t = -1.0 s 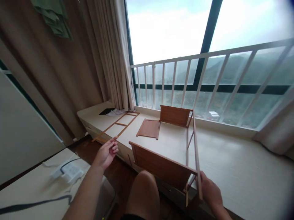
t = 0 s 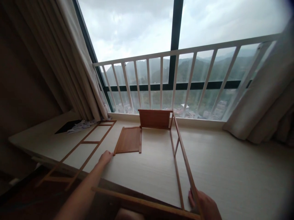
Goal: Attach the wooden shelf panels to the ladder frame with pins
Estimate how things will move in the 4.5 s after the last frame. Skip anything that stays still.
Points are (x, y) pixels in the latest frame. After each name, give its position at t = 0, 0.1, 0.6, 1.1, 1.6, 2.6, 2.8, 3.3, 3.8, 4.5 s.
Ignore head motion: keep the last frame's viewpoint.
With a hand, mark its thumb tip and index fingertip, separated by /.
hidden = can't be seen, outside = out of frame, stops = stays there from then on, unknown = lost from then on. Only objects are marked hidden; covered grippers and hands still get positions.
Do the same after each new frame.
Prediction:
wooden ladder frame with two attached shelves: (177, 147) (177, 147) (176, 146) (173, 146) (174, 146) (175, 150) (174, 149) (175, 152) (182, 161) (193, 167)
wooden shelf panel: (129, 140) (129, 140) (127, 143) (125, 148) (120, 153) (113, 162) (111, 165) (108, 141) (130, 145) (152, 150)
left hand: (114, 152)/(111, 156) (114, 151)/(112, 155) (114, 155)/(110, 156) (114, 158)/(109, 162) (109, 164)/(104, 167) unknown
right hand: (193, 195)/(191, 197) (192, 194)/(191, 197) (192, 193)/(192, 196) (193, 192)/(192, 194) (193, 192)/(192, 195) (193, 192)/(191, 193) (193, 191)/(191, 192) (193, 191)/(191, 192) (198, 169)/(188, 176) (192, 175)/(187, 179)

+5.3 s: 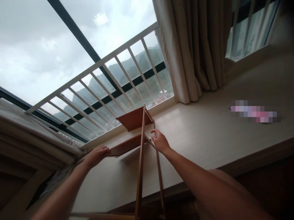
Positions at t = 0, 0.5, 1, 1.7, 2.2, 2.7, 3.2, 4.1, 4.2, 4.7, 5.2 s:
wooden shelf panel: (126, 146) (128, 141) (128, 144) (133, 140) stops
left hand: (110, 153)/(107, 155) (113, 146)/(111, 148) (112, 147)/(110, 148) (121, 137)/(119, 137) (127, 138)/(125, 138) (127, 138)/(126, 138) (134, 125)/(138, 124) (145, 127)/(144, 129) (145, 127)/(145, 130) (147, 127)/(147, 129) (150, 126)/(153, 128)
right hand: (153, 137)/(151, 134) (144, 142)/(144, 137) (143, 142)/(144, 139) (144, 139)/(145, 139) stops

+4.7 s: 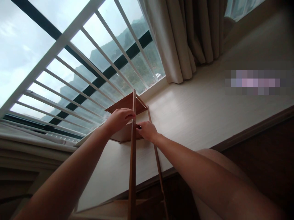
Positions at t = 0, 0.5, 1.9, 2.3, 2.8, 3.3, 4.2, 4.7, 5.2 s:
wooden shelf panel: (124, 134) (123, 133) (123, 134) (123, 135) (124, 136) (123, 137) (117, 137) (115, 139) (115, 139)
left hand: (134, 117)/(135, 119) (137, 115)/(141, 116) (140, 121)/(140, 123) (139, 121)/(138, 124) (130, 124)/(137, 121) (130, 125)/(137, 122) (137, 126)/(138, 122) stops
right hand: (136, 129)/(137, 129) (136, 129)/(137, 129) (135, 129)/(136, 129) (135, 129)/(136, 129) (136, 129)/(136, 128) (136, 128)/(136, 128) (136, 128)/(136, 128) (140, 123)/(137, 118) (143, 117)/(141, 114)

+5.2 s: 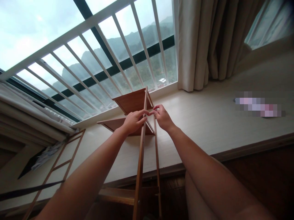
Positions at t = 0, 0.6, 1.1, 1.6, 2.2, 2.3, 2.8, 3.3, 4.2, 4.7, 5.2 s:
right hand: (154, 112)/(153, 109) (153, 108)/(152, 108) (155, 109)/(155, 108) (153, 112)/(157, 111) (152, 112)/(156, 112) (152, 113)/(156, 112) (152, 114)/(155, 115) (152, 113)/(155, 114) stops

